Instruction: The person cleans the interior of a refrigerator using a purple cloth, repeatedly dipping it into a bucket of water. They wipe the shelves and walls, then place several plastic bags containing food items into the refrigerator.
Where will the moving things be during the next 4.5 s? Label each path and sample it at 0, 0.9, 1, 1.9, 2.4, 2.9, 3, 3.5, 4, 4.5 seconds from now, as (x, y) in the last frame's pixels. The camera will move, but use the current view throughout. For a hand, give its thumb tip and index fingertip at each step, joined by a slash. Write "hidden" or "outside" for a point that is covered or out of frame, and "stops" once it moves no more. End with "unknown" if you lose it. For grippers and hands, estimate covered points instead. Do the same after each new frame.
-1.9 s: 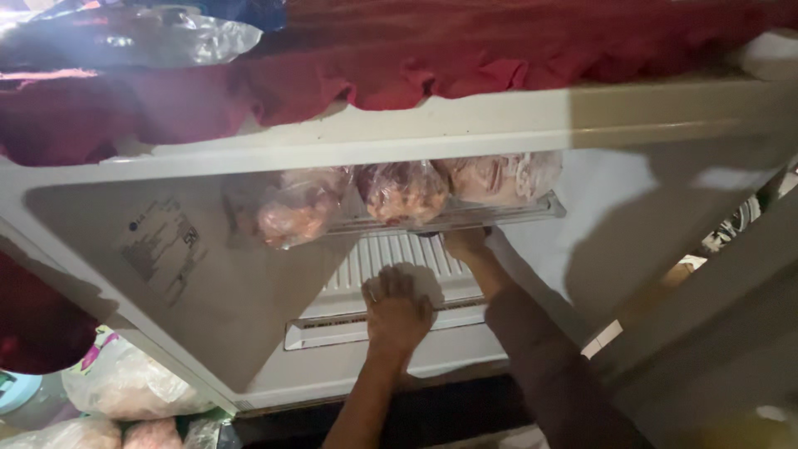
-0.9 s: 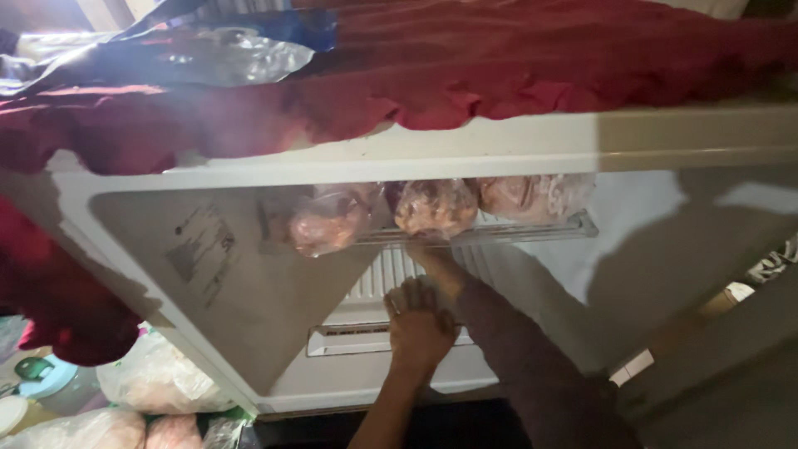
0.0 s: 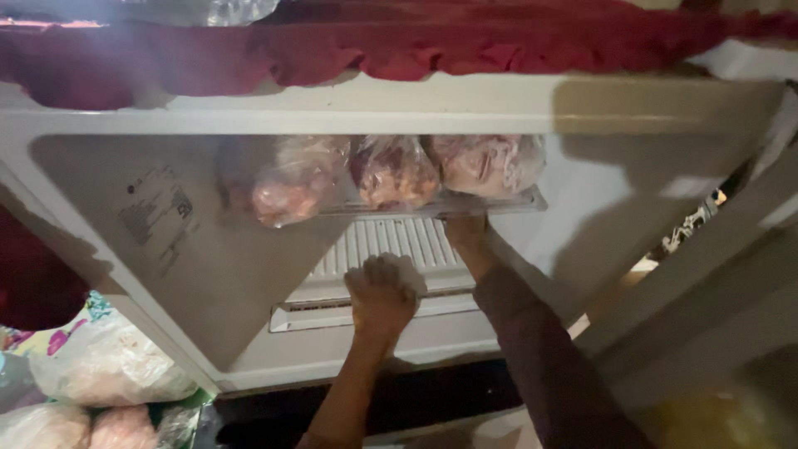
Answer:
purple cloth: (449, 217) hidden hidden (548, 202) (468, 279) (513, 216) (492, 207) (482, 194) (308, 226) (255, 239)
left hand: (408, 289)/(394, 266) (409, 282)/(390, 260) (411, 284)/(391, 260) (411, 282)/(392, 266) (433, 273)/(425, 252) (367, 224)/(354, 209) (352, 212)/(350, 205) (351, 213)/(333, 218) (318, 237)/(278, 244) (272, 328)/(244, 305)
right hand: (455, 211)/(456, 196) (477, 211)/(475, 202) (467, 193)/(467, 181) (541, 237)/(550, 208) (491, 250)/(491, 238) (449, 156)/(470, 125) (434, 140)/(457, 107) (434, 166)/(443, 143) (290, 207)/(289, 187) (244, 201)/(250, 194)

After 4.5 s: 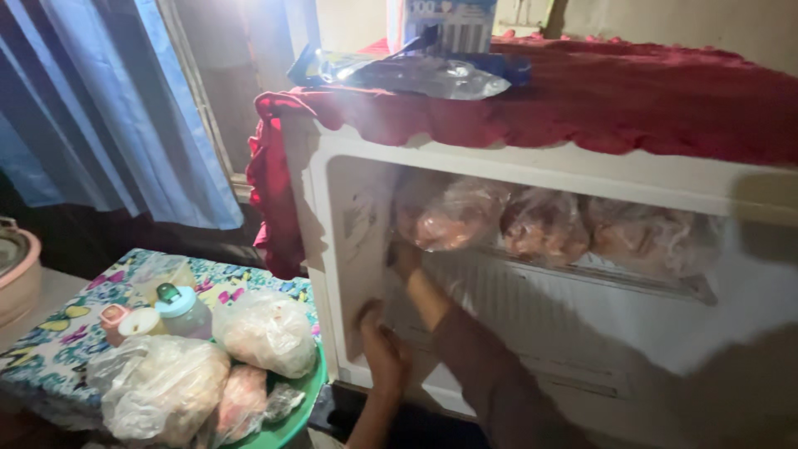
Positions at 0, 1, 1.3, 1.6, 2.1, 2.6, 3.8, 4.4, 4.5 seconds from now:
purple cloth: (391, 254) (334, 269) (341, 180) (377, 324) (580, 395) (502, 327) (605, 372) (496, 354) (456, 347)
left hand: (388, 332)/(374, 304) (411, 329)/(399, 313) (378, 353)/(374, 333) (366, 357)/(357, 344) (405, 341)/(406, 320) (403, 337)/(403, 311) (408, 332)/(409, 312) stops
right hand: (395, 221)/(399, 217) (319, 280)/(293, 262) (332, 230)/(315, 205) (380, 345)/(377, 323) (584, 355)/(584, 359) (507, 347)/(497, 333) (611, 357)/(613, 350) (495, 380)/(494, 369) (455, 366)/(455, 359)

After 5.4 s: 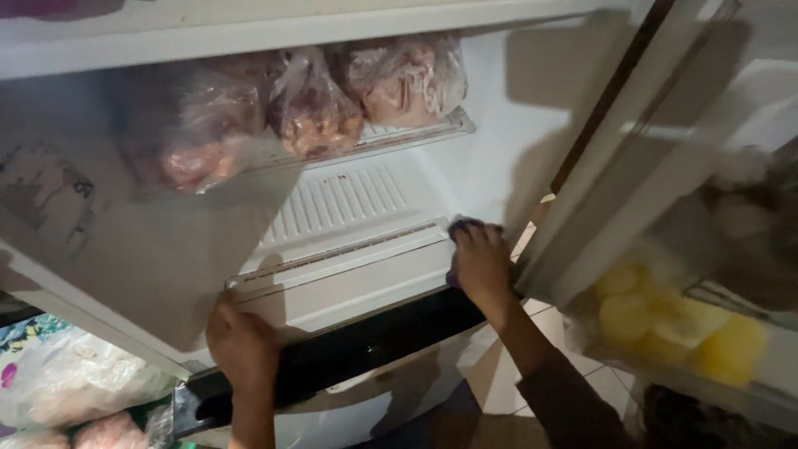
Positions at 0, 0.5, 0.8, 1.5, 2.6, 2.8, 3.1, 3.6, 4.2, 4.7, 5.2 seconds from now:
purple cloth: (459, 237) (417, 227) (236, 278) (186, 359) (129, 284) (204, 321) (273, 301) (253, 288) (250, 306) (451, 274) (346, 223)
left hand: (244, 316)/(227, 295) (216, 341)/(211, 318) (163, 399)/(140, 380) (126, 403)/(100, 383) (127, 363)/(100, 361) (128, 358)/(103, 358) (124, 357)/(95, 360) (231, 342)/(224, 316) (239, 330)/(219, 288) (237, 321)/(224, 296) (329, 266)/(312, 226)
right hand: (460, 249)/(456, 233) (425, 216)/(422, 208) (251, 279)/(241, 279) (213, 361)/(195, 363) (143, 277)/(143, 259) (213, 295)/(202, 277) (278, 280)/(270, 275) (274, 278)/(270, 275) (277, 327)/(263, 320) (443, 229)/(443, 225) (409, 164)/(411, 165)

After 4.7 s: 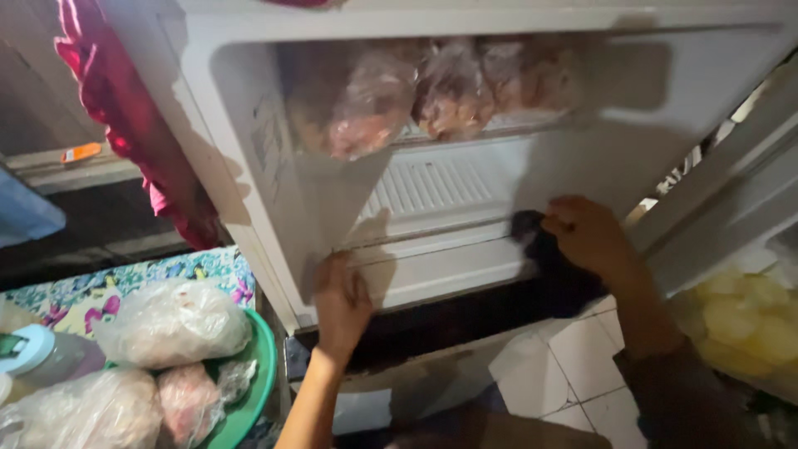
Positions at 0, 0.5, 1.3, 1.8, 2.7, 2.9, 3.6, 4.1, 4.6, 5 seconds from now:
purple cloth: (551, 262) (466, 198) (470, 212) (466, 206) (463, 210) (464, 215) stops
left hand: (357, 271)/(351, 247) (442, 235)/(427, 197) (421, 265)/(417, 251) (422, 259)/(417, 243) (450, 235)/(428, 205) (445, 227)/(424, 204) (448, 241)/(428, 230) (451, 230)/(432, 218) (449, 233)/(428, 211) (449, 228)/(427, 212)
right hand: (551, 218)/(549, 215) (542, 151)/(540, 153) (428, 169)/(428, 166) (428, 165)/(424, 161) (430, 164)/(426, 160) (438, 173)/(432, 170) (430, 166)/(428, 164) (418, 171)/(415, 166) (417, 176)/(412, 173) (423, 180)/(418, 175)

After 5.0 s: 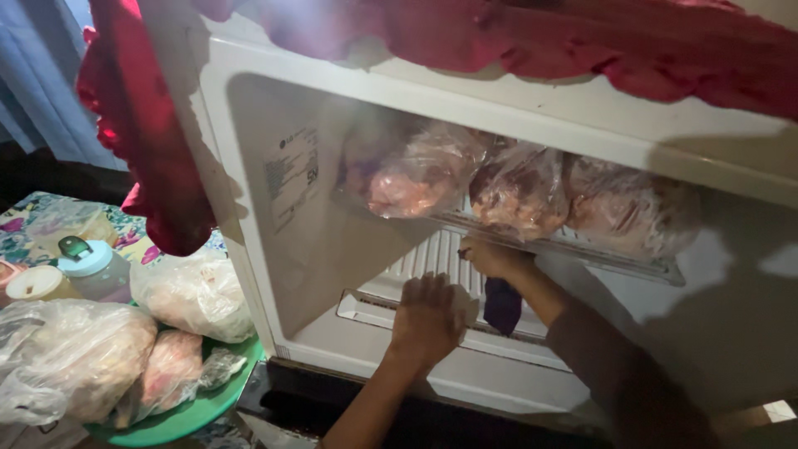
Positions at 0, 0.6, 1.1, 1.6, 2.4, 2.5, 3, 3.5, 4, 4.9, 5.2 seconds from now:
purple cloth: (503, 301) (501, 295) (499, 262) (496, 271) (482, 265) (487, 261) (478, 259) (496, 259) (528, 270) (540, 288) (576, 293)
left hand: (462, 313)/(448, 286) (463, 314)/(450, 286) (461, 324)/(446, 290) (443, 332)/(439, 335) (441, 336)/(437, 336) (445, 339)/(438, 336) (446, 340)/(439, 333) (438, 331)/(435, 333) (429, 334)/(427, 334) (439, 339)/(425, 337) (439, 335)/(432, 333)
right hand: (470, 246)/(468, 238) (466, 228)/(467, 225) (441, 222)/(436, 217) (437, 239)/(431, 237) (421, 249)/(411, 246) (417, 232)/(417, 230) (404, 233)/(399, 226) (445, 237)/(439, 234) (485, 248)/(478, 235) (529, 240)/(527, 235) (538, 250)/(538, 243)

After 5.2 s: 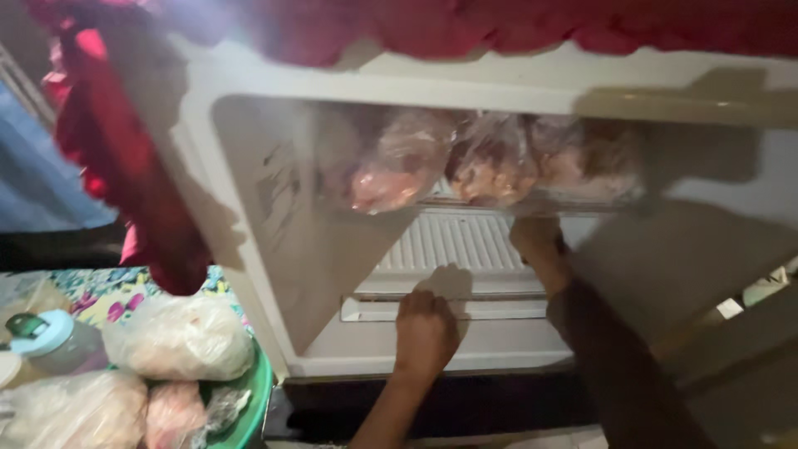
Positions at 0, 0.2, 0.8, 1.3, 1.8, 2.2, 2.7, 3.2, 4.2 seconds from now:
purple cloth: (559, 244) (507, 238) (396, 194) (346, 201) (474, 196) (357, 177) (445, 186) (512, 207) (659, 233)
left hand: (450, 312)/(443, 312) (443, 316)/(439, 314) (401, 330)/(378, 297) (400, 333)/(376, 299) (401, 331)/(378, 298) (396, 331)/(376, 297) (394, 330)/(376, 294) (390, 331)/(373, 296) (387, 328)/(371, 298)
right hand: (515, 212)/(514, 207) (484, 191)/(482, 185) (408, 200)/(399, 189) (345, 205)/(331, 190) (465, 190)/(460, 185) (370, 192)/(368, 186) (434, 194)/(436, 188) (508, 195)/(513, 190) (652, 263)/(658, 273)

